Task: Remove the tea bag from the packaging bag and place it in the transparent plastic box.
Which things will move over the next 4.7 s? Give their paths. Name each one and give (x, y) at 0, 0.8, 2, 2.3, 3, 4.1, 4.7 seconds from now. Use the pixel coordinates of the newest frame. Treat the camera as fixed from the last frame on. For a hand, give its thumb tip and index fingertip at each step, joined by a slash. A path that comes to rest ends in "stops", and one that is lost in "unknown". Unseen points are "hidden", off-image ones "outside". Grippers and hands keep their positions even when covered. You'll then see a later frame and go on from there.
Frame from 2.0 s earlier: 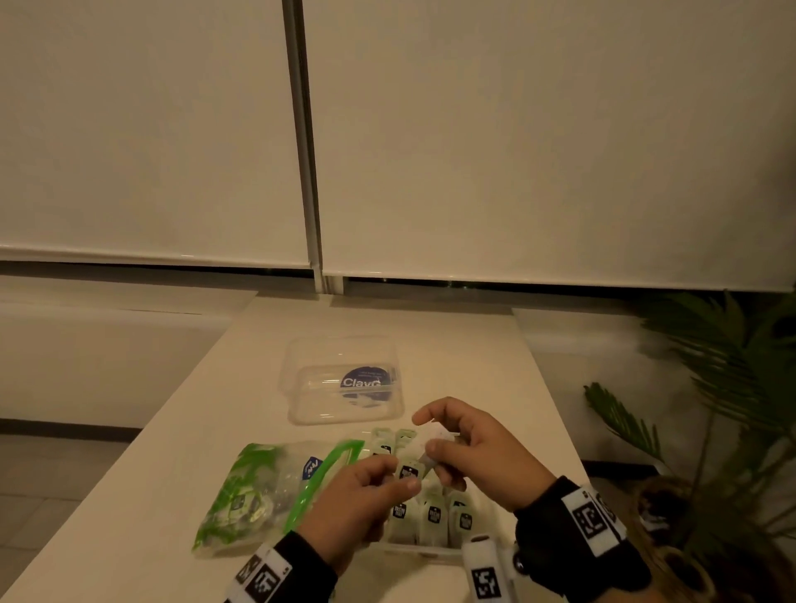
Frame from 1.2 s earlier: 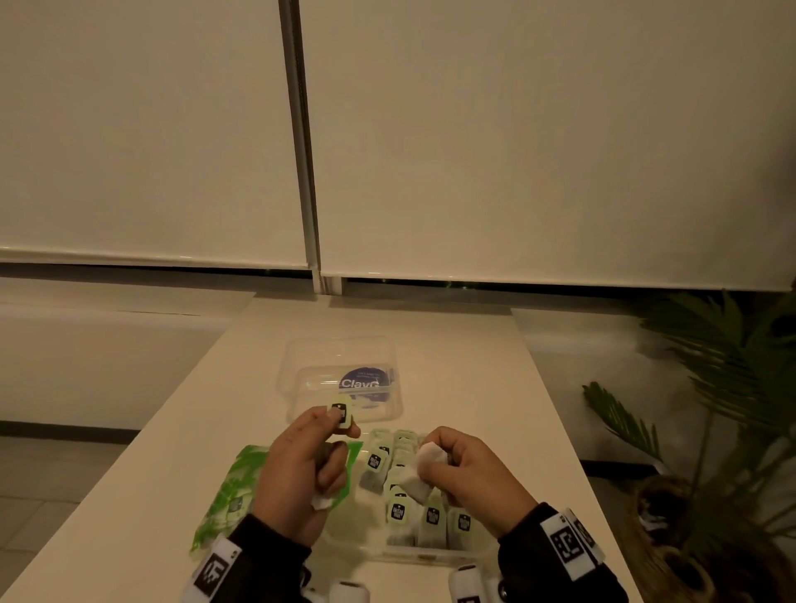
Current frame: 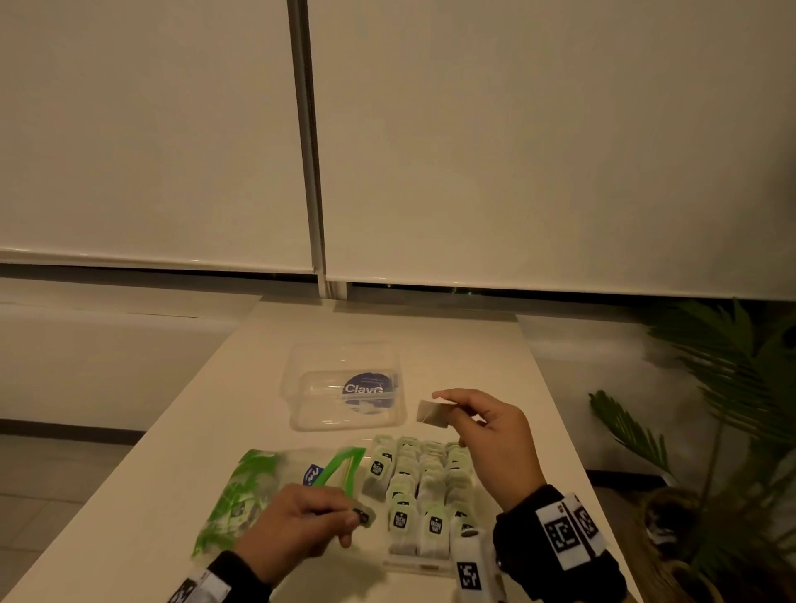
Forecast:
white tea bag with green tag: (435, 413) (399, 506) (385, 491) (370, 487) (377, 477) (377, 477) hidden
white tea bag with green tag: hidden hidden hidden hidden (374, 490) (405, 513) (362, 490)
left hand: (366, 521)/(357, 532) (381, 444)/(393, 422) (368, 499)/(371, 484) (331, 470)/(342, 455) (378, 502)/(374, 464) (407, 531)/(409, 516) (360, 482)/(365, 468)
right hand: (449, 412)/(433, 400) (399, 473)/(407, 502) (392, 478)/(385, 475) (372, 474)/(371, 472) (375, 526)/(379, 509) (437, 487)/(430, 483) (425, 550)/(425, 537)

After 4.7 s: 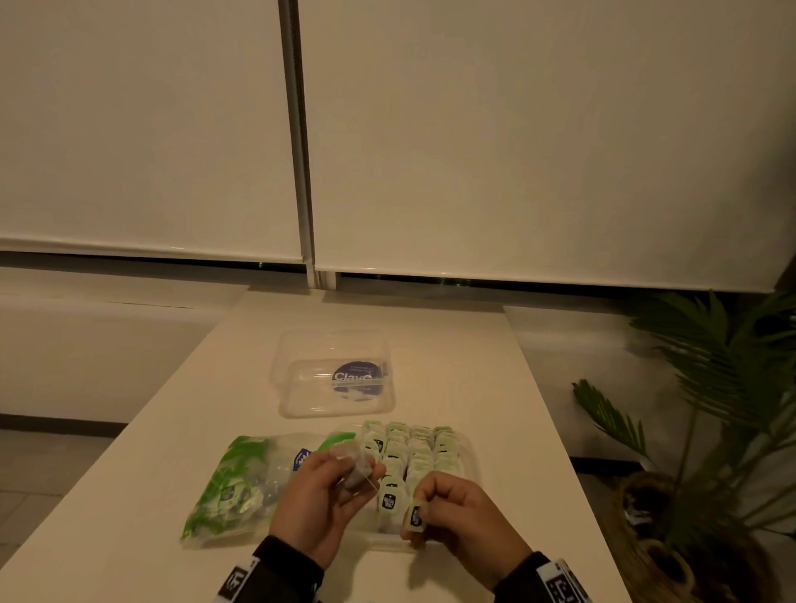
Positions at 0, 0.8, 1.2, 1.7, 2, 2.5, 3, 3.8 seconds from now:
white tea bag with green tag: (356, 469) (373, 447) (390, 459) (385, 464) (383, 473) (386, 476) (376, 476) (368, 468)
left hand: (353, 462)/(357, 448) (370, 438)/(374, 431) (380, 442)/(384, 446) (375, 451)/(377, 462) (378, 457)/(377, 470) (375, 456)/(390, 463) (371, 488)/(365, 473) (373, 506)/(377, 473)
right hand: (418, 523)/(417, 512) (391, 521)/(391, 508) (387, 492)/(382, 479) (394, 428)/(377, 418) (386, 440)/(382, 421) (397, 452)/(387, 457) (385, 455)/(376, 455) (377, 435)/(370, 437)

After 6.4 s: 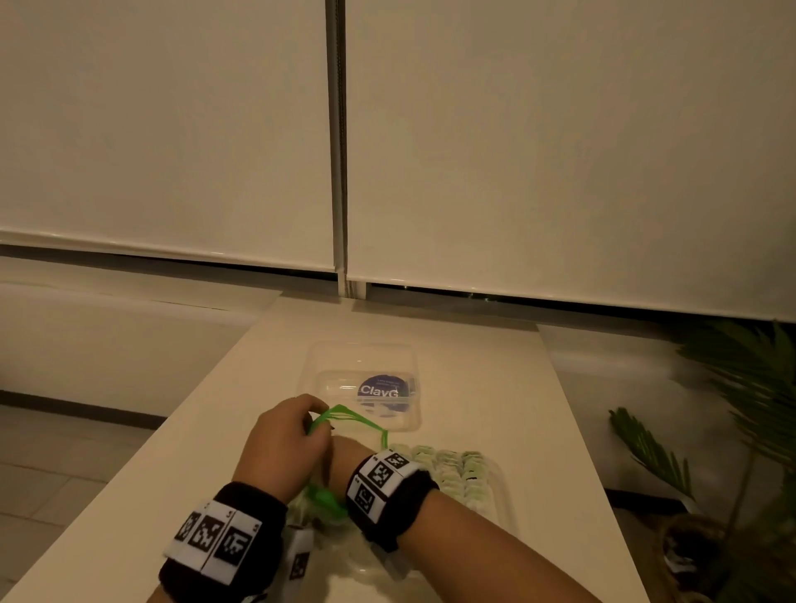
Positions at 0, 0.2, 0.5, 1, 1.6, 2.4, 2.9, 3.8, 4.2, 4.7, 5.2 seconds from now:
green and clear zip packaging bag: (317, 504) (309, 492) (298, 487) (307, 481) (305, 518) stops
bunch of white tea bags: hidden hidden (313, 431) (406, 386) (442, 498) (394, 506) (406, 537) (375, 497) (384, 516) (398, 529) (420, 564)
white tea bag with green tag: hidden hidden hidden hidden hidden (418, 473) (456, 487) (461, 540) (522, 503) (488, 488) (492, 442)
left hand: (327, 417)/(330, 410) (298, 417)/(301, 422) (290, 421)/(293, 424) (306, 430)/(301, 432) (456, 466)/(482, 455) (403, 455)/(424, 463) (433, 503)/(438, 470) (393, 441)/(402, 450) (422, 478)/(415, 471) (438, 500)/(437, 442) (460, 568)/(456, 535)

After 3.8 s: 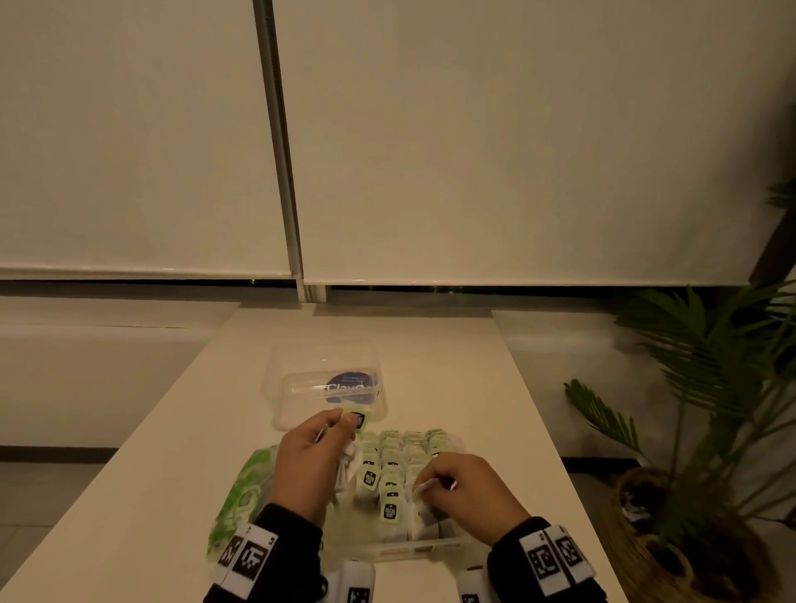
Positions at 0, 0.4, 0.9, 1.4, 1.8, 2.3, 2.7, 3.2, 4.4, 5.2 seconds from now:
bunch of white tea bags: (341, 472) (347, 484) (361, 492) (386, 525) (377, 507) (369, 480) (361, 459) (365, 506) (351, 535) (360, 520)
white tea bag with green tag: (423, 500) (469, 453) (443, 450) (443, 410) (436, 428) (405, 486) (403, 454) (387, 452) (367, 477) hidden
left hand: (354, 420)/(362, 426) (379, 443)/(375, 442) (393, 459)/(393, 414) (422, 521)/(418, 495) (403, 480)/(395, 480) (390, 440)/(394, 422) (393, 452)/(400, 454) (394, 464)/(397, 454) (362, 493)/(364, 499) (386, 468)/(389, 475)
right hand: (430, 485)/(420, 497) (464, 428)/(466, 437) (439, 435)/(437, 442) (450, 391)/(443, 399) (431, 415)/(432, 416) (404, 464)/(414, 471) (417, 443)/(406, 442) (396, 438)/(396, 438) (374, 450)/(368, 450) (410, 449)/(417, 459)

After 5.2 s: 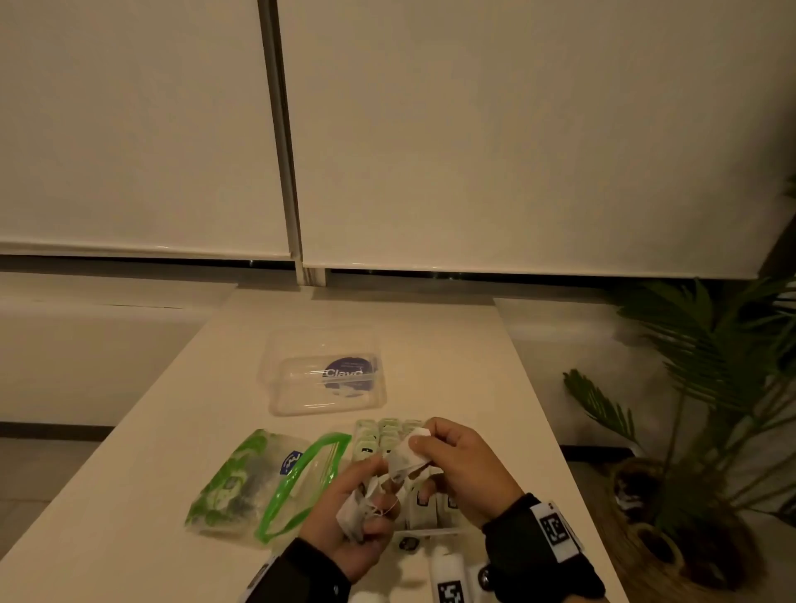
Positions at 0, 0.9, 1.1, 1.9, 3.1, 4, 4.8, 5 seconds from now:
bunch of white tea bags: (358, 512) (385, 563) (379, 567) (364, 495) hidden (330, 518) (352, 515) (367, 515)
white tea bag with green tag: (408, 453) (422, 438) (410, 437) (400, 465) (399, 471) (355, 505) hidden hidden
left hand: (386, 460)/(389, 467) (430, 525)/(436, 521) (419, 524)/(430, 518) (396, 457)/(400, 419) (381, 461)/(396, 457) (358, 525)/(346, 501) (352, 456)/(368, 477) (365, 444)/(380, 454)
right hand: (411, 441)/(418, 451) (419, 416)/(418, 420) (415, 420)/(410, 418) (392, 453)/(403, 473) (401, 448)/(398, 457) (363, 484)/(356, 479) (352, 475)/(373, 485) (366, 504)/(382, 502)

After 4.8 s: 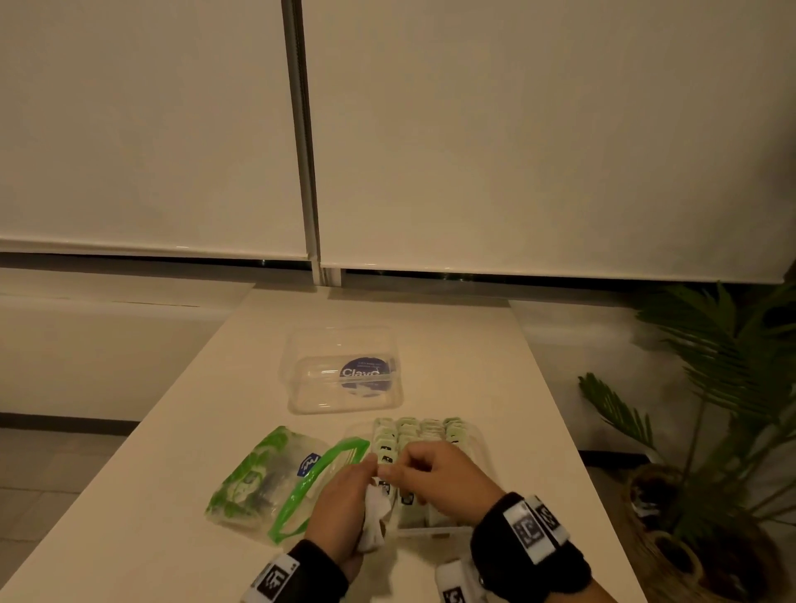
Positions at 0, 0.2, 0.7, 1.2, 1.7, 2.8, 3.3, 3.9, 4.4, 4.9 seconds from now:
bunch of white tea bags: (374, 513) (390, 514) (384, 508) (357, 503) (327, 499) hidden hidden hidden hidden (369, 464)
white tea bag with green tag: hidden (393, 494) (418, 485) (409, 495) (437, 486) (427, 418) (434, 408) (411, 445) (416, 483) (422, 475)
left hand: (374, 455)/(390, 476) (388, 444)/(402, 453) (405, 472)/(399, 476) (394, 476)/(395, 479) (358, 452)/(372, 455) (383, 440)/(354, 427) (423, 482)/(429, 489) (391, 451)/(407, 458) (409, 439)/(410, 426) (404, 450)/(422, 452)
right hand: (376, 473)/(396, 484) (390, 503)/(406, 501) (420, 478)/(427, 484) (409, 508)/(412, 492) (426, 476)/(442, 499) (419, 411)/(420, 421) (428, 393)/(426, 398) (417, 423)/(416, 431) (413, 459)/(423, 479) (426, 450)/(418, 454)

